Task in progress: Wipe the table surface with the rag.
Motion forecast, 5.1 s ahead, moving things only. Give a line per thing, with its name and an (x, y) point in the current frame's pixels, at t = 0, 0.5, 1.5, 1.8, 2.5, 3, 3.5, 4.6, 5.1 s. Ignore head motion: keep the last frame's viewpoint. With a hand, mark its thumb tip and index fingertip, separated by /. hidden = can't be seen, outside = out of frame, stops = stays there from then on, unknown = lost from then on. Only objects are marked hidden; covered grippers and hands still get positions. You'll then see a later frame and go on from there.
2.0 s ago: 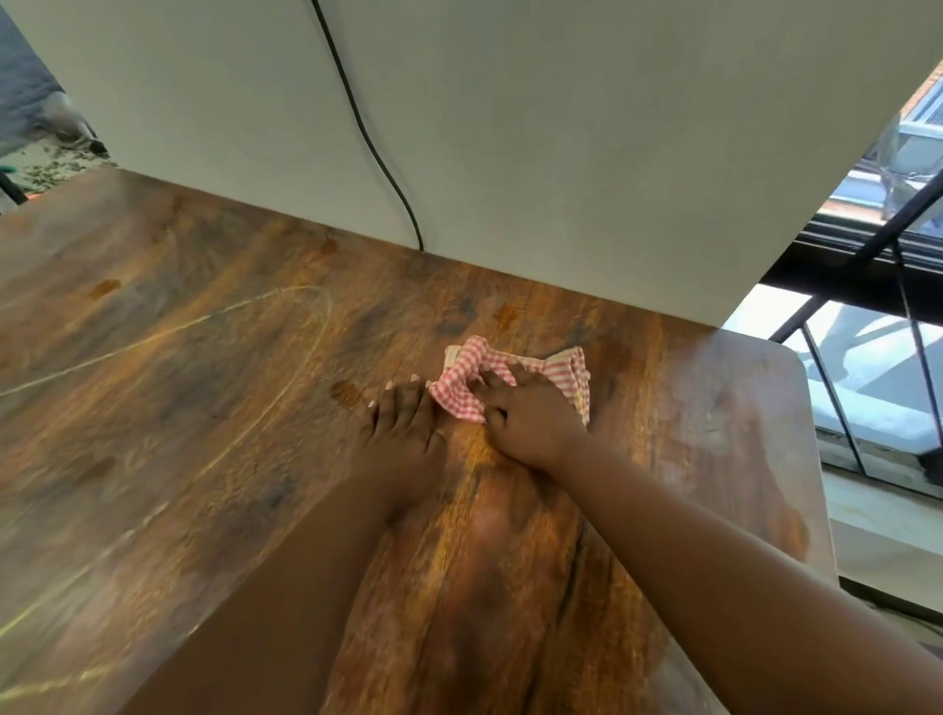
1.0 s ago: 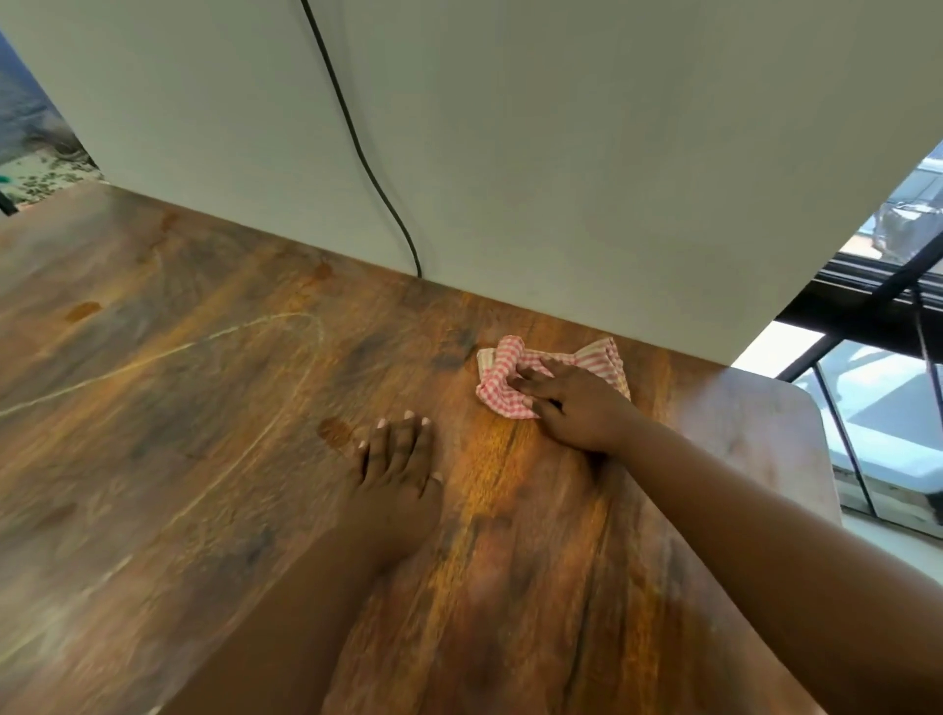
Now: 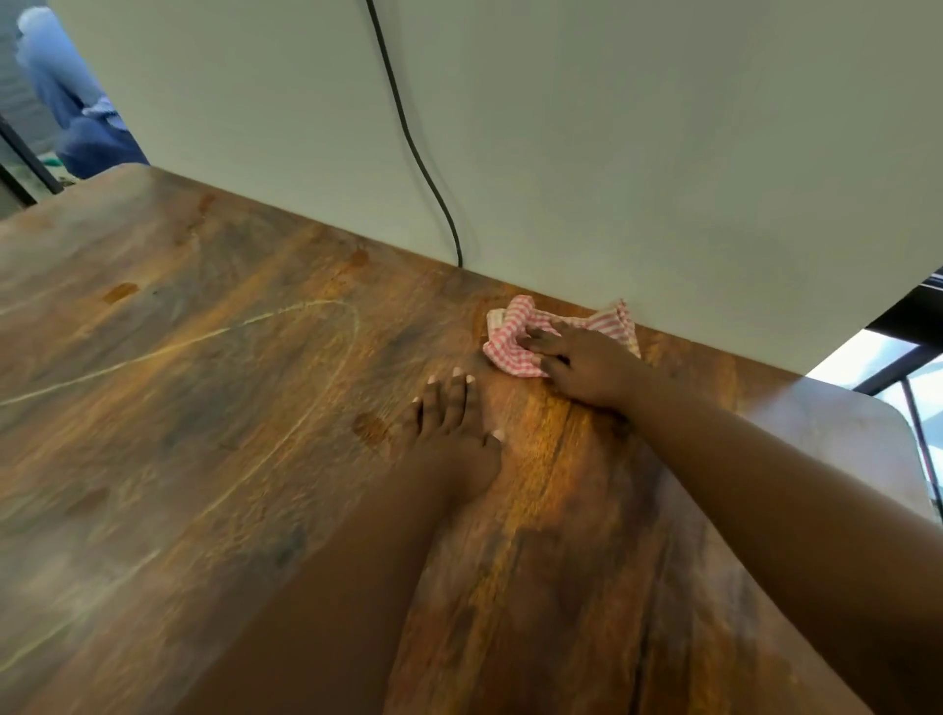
pink checkered rag: (560, 332) (506, 304) (522, 323) (502, 348) (436, 363) (463, 363) (502, 428) (431, 613) (331, 645)
left hand: (497, 426)/(471, 372) (497, 425)/(471, 373) (498, 422)/(453, 364) (498, 421)/(445, 361) (347, 451)/(336, 387) (346, 453)/(332, 386) (346, 455)/(333, 389) (337, 513)/(337, 448) (291, 510)/(301, 459)
right hand: (539, 355)/(517, 332) (479, 327)/(464, 303) (498, 344)/(480, 323) (472, 379)/(454, 352) (416, 396)/(397, 367) (437, 392)/(422, 363) (483, 465)/(456, 427) (410, 687)/(378, 614) outside/(265, 645)

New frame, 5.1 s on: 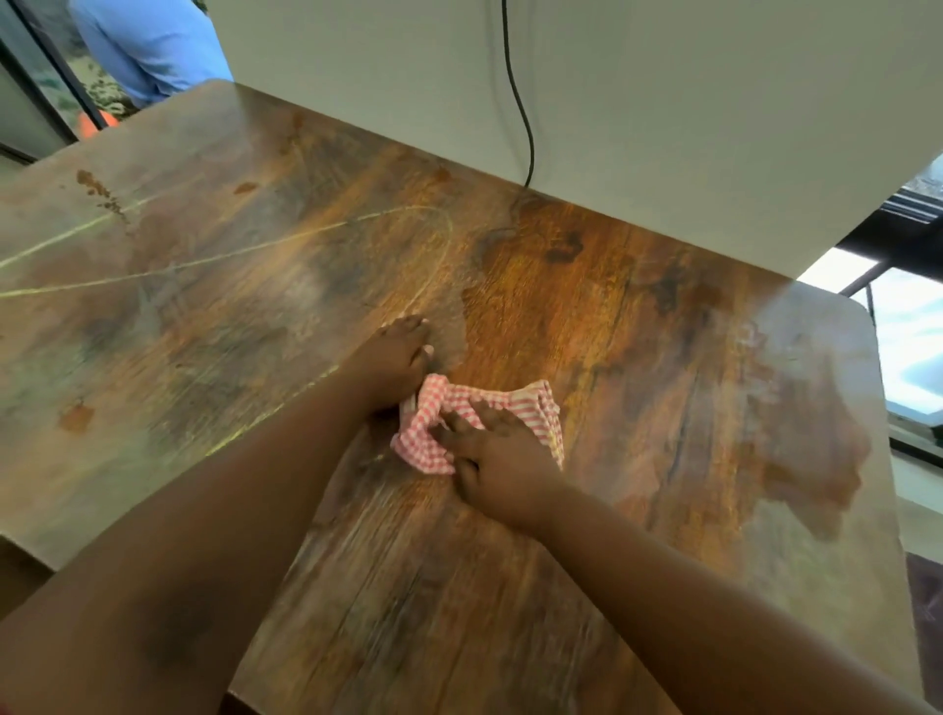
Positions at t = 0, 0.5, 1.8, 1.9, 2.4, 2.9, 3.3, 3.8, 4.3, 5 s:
pink checkered rag: (477, 417) (469, 412) (448, 510) (402, 524) (427, 589) (382, 712) (323, 627) (325, 593) (293, 617) (192, 575)
left hand: (427, 345)/(424, 317) (421, 360)/(422, 326) (369, 436)/(369, 384) (357, 435)/(357, 384) (346, 456)/(350, 399) (337, 482)/(340, 424) (301, 514)/(307, 448) (212, 461)/(222, 399) (175, 421)/(197, 368) (165, 418)/(199, 370)
right hand: (455, 455)/(429, 419) (441, 445)/(423, 406) (414, 546)/(398, 494) (366, 564)/(352, 512) (392, 629)/(375, 571) outside (273, 674)/(260, 606) (288, 632)/(271, 579) (263, 672)/(249, 621) (142, 618)/(142, 563)

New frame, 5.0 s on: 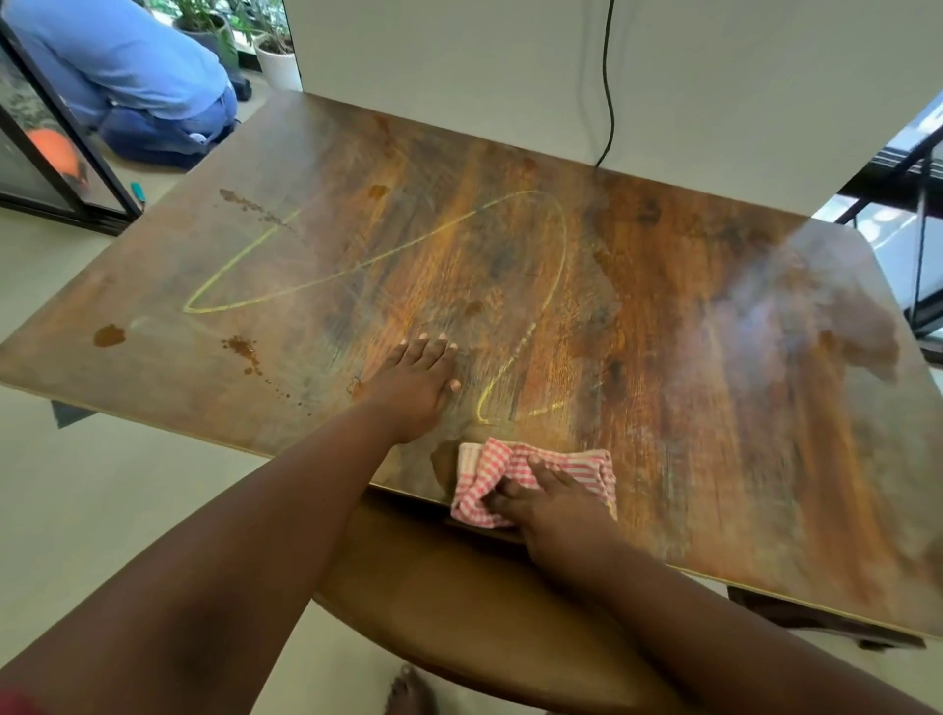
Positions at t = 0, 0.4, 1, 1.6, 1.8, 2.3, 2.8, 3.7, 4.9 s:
pink checkered rag: (530, 478) (521, 432) (584, 413) (600, 415) (567, 428) (597, 420) (558, 413) (575, 379) (558, 321)
left hand: (452, 377)/(451, 340) (458, 382)/(457, 346) (482, 371)/(473, 334) (492, 366)/(481, 333) (498, 368)/(485, 335) (508, 364)/(489, 334) (481, 349)/(471, 331) (462, 372)/(455, 332) (510, 327)/(487, 299)
right hand: (509, 512)/(478, 483) (484, 465)/(464, 433) (564, 439)/(528, 416) (581, 454)/(550, 435) (545, 469)/(518, 446) (594, 474)/(565, 457) (553, 454)/(518, 441) (569, 416)/(530, 404) (549, 357)/(518, 353)

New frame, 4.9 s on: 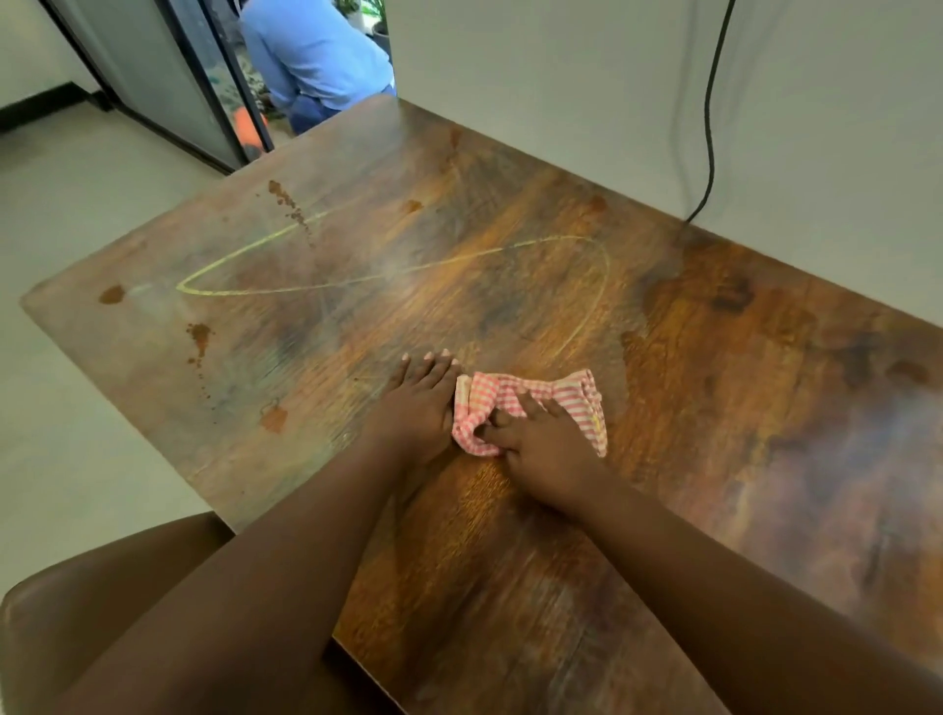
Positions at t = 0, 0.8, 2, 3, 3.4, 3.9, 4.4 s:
pink checkered rag: (528, 405) (573, 361) (620, 297) (611, 275) (653, 256) (625, 253) (624, 216)
left hand: (464, 395)/(458, 353) (514, 367)/(495, 330) (533, 321)/(520, 284) (553, 283)/(542, 249) (550, 281)/(542, 246) (559, 269)/(550, 234) (561, 265)/(551, 232)
right hand: (494, 447)/(469, 427) (547, 393)/(532, 354) (598, 315)/(583, 288) (591, 296)/(575, 270) (633, 270)/(620, 247) (610, 270)/(590, 251) (599, 230)/(590, 209)

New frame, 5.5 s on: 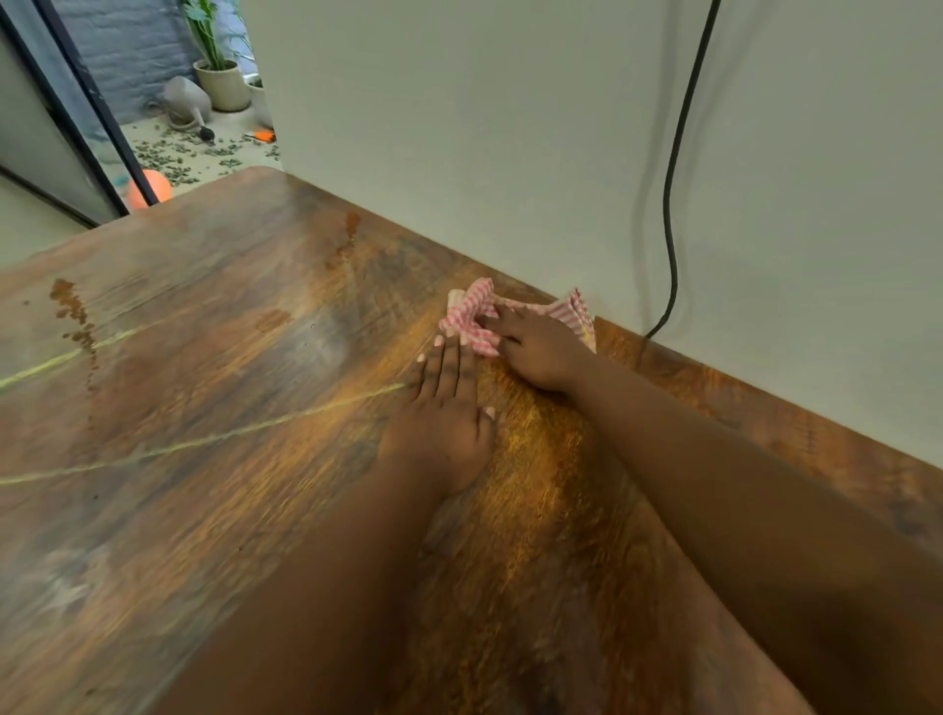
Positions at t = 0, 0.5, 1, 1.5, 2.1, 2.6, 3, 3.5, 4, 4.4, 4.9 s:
pink checkered rag: (517, 317) (492, 297) (511, 337) (465, 410) (423, 442) (416, 461) (433, 549) (345, 581) (345, 607) outside (243, 693)
left hand: (490, 398)/(462, 335) (486, 395)/(454, 331) (450, 399)/(411, 334) (360, 459)/(336, 388) (309, 506)/(273, 434) (294, 558)/(268, 471) (311, 628)/(296, 528) (208, 684)/(193, 577) outside/(148, 629) outside/(143, 631) outside/(106, 682)
right hand: (493, 335)/(478, 311) (458, 312)/(453, 284) (487, 359)/(467, 334) (446, 442)/(416, 411) (404, 481)/(368, 443) (383, 497)/(362, 449) (405, 609)/(373, 544) (304, 640)/(287, 564) (282, 662)/(284, 577) outside outside/(177, 656)

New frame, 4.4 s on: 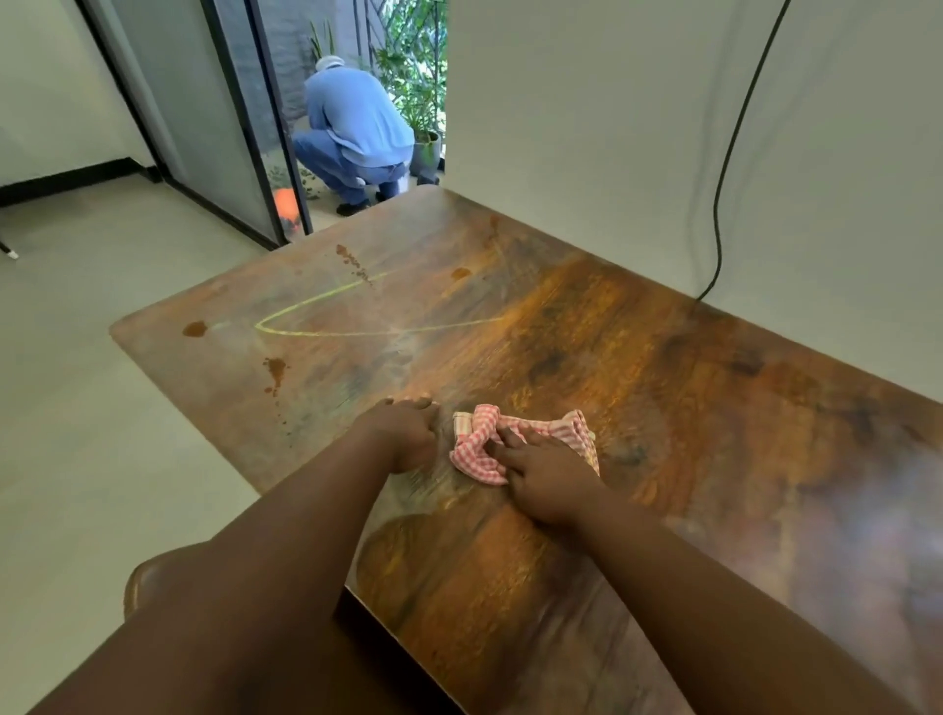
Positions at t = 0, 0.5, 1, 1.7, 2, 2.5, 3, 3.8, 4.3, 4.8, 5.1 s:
pink checkered rag: (523, 441) (491, 420) (489, 455) (447, 476) (400, 471) (406, 455) (360, 517) (363, 498) (310, 486) (273, 447) (328, 454)
left hand: (434, 427)/(438, 395) (417, 414)/(428, 410) (390, 419)/(403, 388) (386, 419)/(402, 382) (368, 415)/(388, 381) (342, 405)/(363, 374) (343, 400)/(365, 373) (347, 407)/(364, 377) (336, 398)/(363, 375) (322, 387)/(356, 376) (315, 388)/(351, 376)
right hand: (502, 467)/(481, 433) (461, 440)/(451, 410) (458, 475)/(459, 437) (420, 503)/(415, 463) (365, 496)/(368, 454) (368, 473)/(375, 437) (335, 551)/(331, 509) (320, 527)/(324, 479) (285, 510)/(279, 477) (240, 476)/(236, 447) (300, 475)/(300, 454)

